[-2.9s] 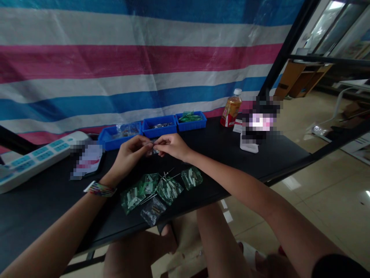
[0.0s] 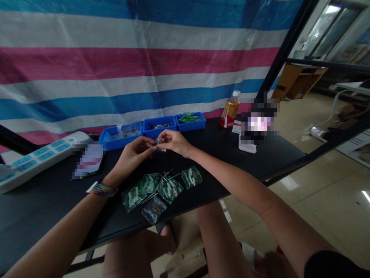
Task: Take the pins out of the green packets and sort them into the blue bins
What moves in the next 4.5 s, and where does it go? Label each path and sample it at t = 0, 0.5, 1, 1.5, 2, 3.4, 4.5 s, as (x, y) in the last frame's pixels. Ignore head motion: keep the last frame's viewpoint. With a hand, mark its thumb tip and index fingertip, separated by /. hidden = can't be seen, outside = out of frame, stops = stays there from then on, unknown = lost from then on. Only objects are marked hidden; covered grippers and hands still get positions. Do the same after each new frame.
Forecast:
small clear packet: (158, 144) (154, 147) (152, 142) (135, 138) (130, 131) stops
thin metal pin: hidden hidden hidden (166, 174) (164, 176) (161, 130) hidden
thin metal pin: hidden hidden hidden hidden hidden (163, 172) (160, 162)
left hand: (158, 149)/(155, 144) (157, 147)/(150, 149) (149, 139)/(152, 150) (143, 140)/(139, 138) (128, 134)/(127, 127) (149, 143)/(148, 144) (155, 149)/(156, 157)
right hand: (152, 149)/(160, 140) (154, 143)/(156, 143) (155, 141)/(155, 139) (159, 151)/(154, 151) (167, 174)/(165, 175) (162, 134)/(165, 131) (164, 158)/(162, 158)

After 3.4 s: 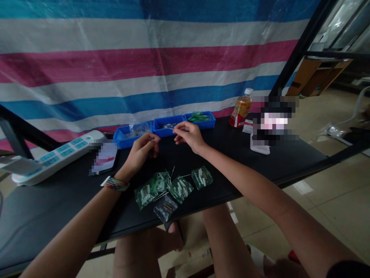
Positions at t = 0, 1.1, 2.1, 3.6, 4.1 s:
thin metal pin: (173, 171) (170, 161) (167, 143) hidden hidden
thin metal pin: hidden hidden hidden (161, 172) (165, 153)
left hand: (160, 142)/(159, 142) (165, 147)/(166, 156) (162, 145)/(161, 150) (155, 142)/(154, 147) (165, 149)/(164, 150)
right hand: (172, 132)/(174, 130) (174, 157)/(172, 156) (169, 141)/(172, 139) (169, 163)/(163, 169) (172, 154)/(172, 152)

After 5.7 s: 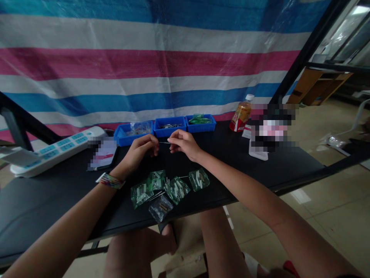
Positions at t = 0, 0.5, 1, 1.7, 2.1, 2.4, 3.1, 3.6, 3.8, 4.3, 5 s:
green packet of pins: (157, 180) (157, 180) (157, 180) (159, 158) (163, 143) (166, 139) (165, 145) (199, 117) stops
thin metal pin: hidden hidden hidden hidden hidden hidden hidden hidden hidden (169, 181) (168, 171)
left hand: (158, 143)/(156, 146) (157, 141)/(158, 146) (156, 142)/(157, 146) (157, 142)/(160, 143) (165, 147)/(160, 148) (161, 141)/(152, 156) (164, 144)/(161, 148) (161, 147)/(161, 150) (160, 147)/(160, 149) (160, 150)/(160, 152) (161, 150)/(161, 153)
right hand: (165, 140)/(171, 139) (169, 136)/(175, 135) (167, 150)/(167, 148) (158, 157)/(164, 152) (161, 146)/(166, 142) (165, 143)/(168, 142) (165, 143)/(166, 138) (206, 119)/(205, 118) (200, 122)/(203, 119) (174, 149)/(173, 147) (173, 166)/(169, 169)

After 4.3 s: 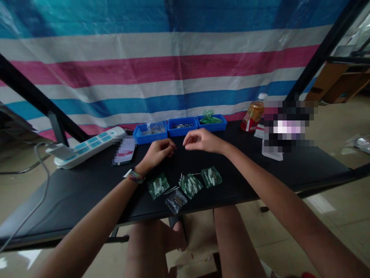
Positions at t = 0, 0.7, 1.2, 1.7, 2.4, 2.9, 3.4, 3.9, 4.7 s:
thin metal pin: (182, 176) (180, 167) (182, 157) (179, 146) (179, 142) (179, 141) (178, 141) hidden hidden
thin metal pin: hidden (180, 169) (183, 159) (185, 155) (185, 155) (185, 155) (185, 155) (185, 155) (181, 151)
left hand: (174, 148)/(174, 150) (174, 148)/(174, 150) (175, 148)/(175, 151) (176, 145)/(174, 150) (177, 145)/(173, 145) (174, 141)/(173, 146) (175, 144)/(173, 145) (177, 147)/(176, 146) (182, 146)/(179, 148)
right hand: (186, 147)/(185, 145) (185, 163)/(181, 166) (188, 156)/(186, 157) (183, 147)/(184, 145) (181, 142)/(183, 139) (182, 143)/(185, 140) (181, 143)/(183, 140) (191, 126)/(189, 120) (181, 152)/(182, 151)

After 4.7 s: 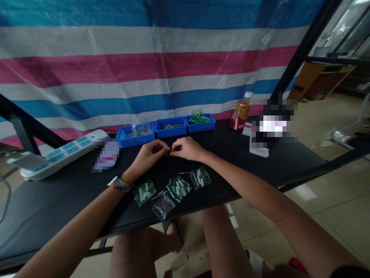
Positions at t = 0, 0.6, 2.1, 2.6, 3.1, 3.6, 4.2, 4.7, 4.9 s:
thin metal pin: (170, 154) (168, 151) (167, 147) (168, 147) (167, 146) (167, 144) hidden hidden hidden
thin metal pin: (184, 173) (184, 173) (184, 173) (184, 173) (184, 173) (184, 173) (184, 173) (178, 170) (170, 162)
left hand: (170, 149)/(167, 150) (171, 153)/(165, 154) (168, 149)/(163, 153) (165, 146)/(161, 151) (164, 146)/(161, 152) (162, 146)/(160, 146) (159, 145)/(159, 145) (161, 147)/(161, 146) (162, 146)/(163, 148)
right hand: (171, 155)/(172, 153) (165, 149)/(171, 152) (168, 144)/(171, 144) (170, 145)/(174, 144) (171, 145)/(174, 143) (173, 142)/(176, 141) (178, 145)/(176, 146) (180, 171)/(180, 169) (174, 159)/(174, 156)

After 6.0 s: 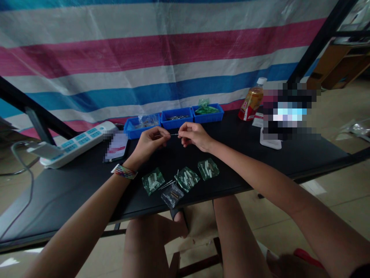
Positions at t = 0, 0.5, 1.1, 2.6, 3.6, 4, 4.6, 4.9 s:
thin metal pin: (177, 172) (177, 172) (177, 172) (175, 140) (174, 134) hidden hidden hidden
thin metal pin: (165, 184) (165, 184) (165, 184) (165, 184) (165, 184) (165, 184) (165, 184) (167, 175)
right hand: (175, 134)/(181, 133) (175, 136)/(179, 133) (178, 130)/(182, 128) (178, 140)/(178, 138) (177, 132)/(182, 130) (193, 120)/(188, 117) (172, 179)/(173, 178) (174, 170)/(174, 171)

